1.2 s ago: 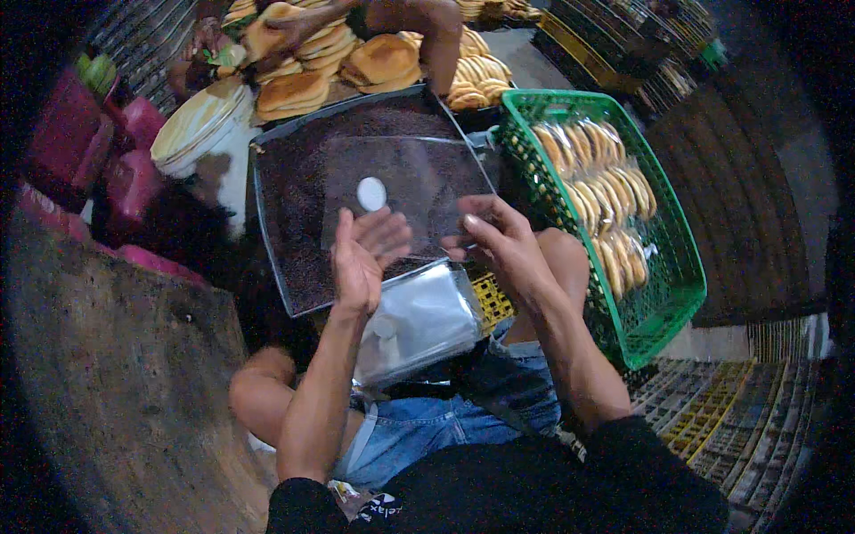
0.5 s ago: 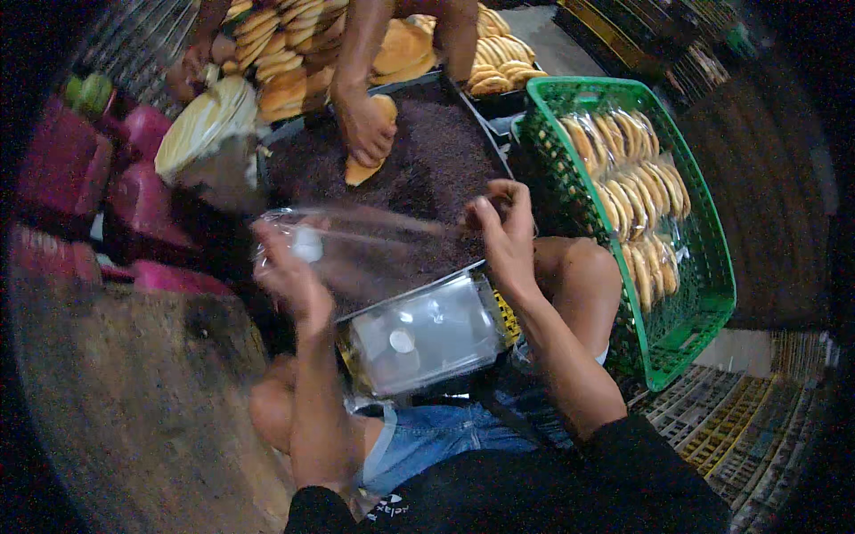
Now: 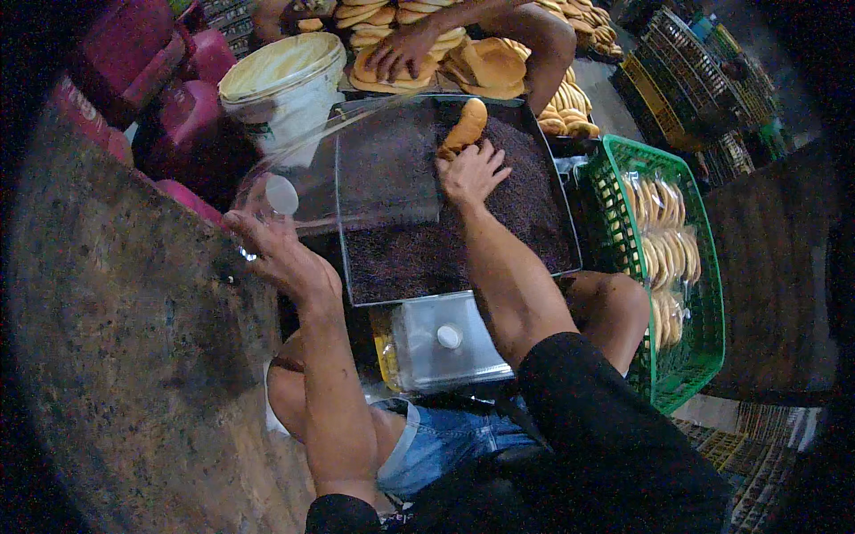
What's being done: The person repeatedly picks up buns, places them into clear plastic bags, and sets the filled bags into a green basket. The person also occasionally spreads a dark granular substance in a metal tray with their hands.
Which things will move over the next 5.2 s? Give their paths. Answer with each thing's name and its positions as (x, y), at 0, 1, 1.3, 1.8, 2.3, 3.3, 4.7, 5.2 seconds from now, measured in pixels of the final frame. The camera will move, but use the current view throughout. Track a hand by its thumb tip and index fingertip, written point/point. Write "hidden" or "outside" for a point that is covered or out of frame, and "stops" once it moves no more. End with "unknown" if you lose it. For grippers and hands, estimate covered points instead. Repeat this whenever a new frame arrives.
clear plastic bag with oval label: (341, 174) (483, 218) (441, 210) (480, 201) (564, 185) hidden hidden hidden
large folded golden bun: (464, 128) (556, 239) (599, 242) (532, 228) (621, 210) hidden hidden hidden
clear plastic bag with oval label: hidden hidden hidden hidden hidden (510, 240) (391, 179) (479, 203)
folded golden bun: hidden hidden hidden hidden hidden (479, 159) (523, 176) (481, 207)
left hand: (230, 212)/(246, 200) (395, 209)/(407, 184) (355, 180)/(366, 168) (436, 205)/(412, 175) (477, 233)/(475, 225) (478, 253)/(482, 270) (277, 184)/(301, 173) (436, 206)/(415, 182)
right hand: (440, 158)/(477, 150) (570, 218)/(561, 192) (629, 228)/(612, 197) (555, 230)/(565, 196) (575, 232)/(595, 188) (551, 252)/(544, 251) (553, 178)/(546, 166) (534, 207)/(530, 181)

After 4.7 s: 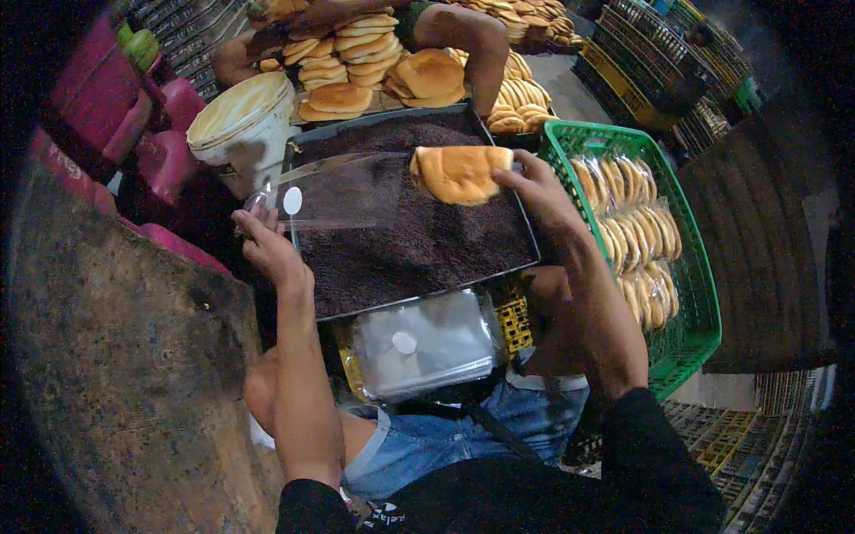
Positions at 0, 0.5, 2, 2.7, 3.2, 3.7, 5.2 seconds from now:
clear plastic bag with oval label: (341, 194) (412, 205) hidden hidden hidden hidden hidden
folded golden bun: (461, 174) (410, 208) hidden hidden hidden hidden hidden
clear plastic bag with oval label: hidden hidden (438, 337) (467, 230) (361, 201) (316, 203) (427, 183)
folded golden bun: hidden hidden hidden (410, 146) (410, 146) (399, 159) (444, 190)
left hand: (236, 210)/(263, 197) (366, 212)/(357, 194) (460, 342)/(423, 339) (446, 258)/(459, 282) (272, 190)/(293, 194) (209, 203)/(253, 192) (392, 205)/(388, 196)
right hand: (495, 171)/(492, 161) (462, 200)/(465, 176) (493, 292)/(504, 247) (522, 262)/(513, 264) (469, 199)/(481, 169) (385, 169)/(385, 156) (451, 231)/(462, 172)

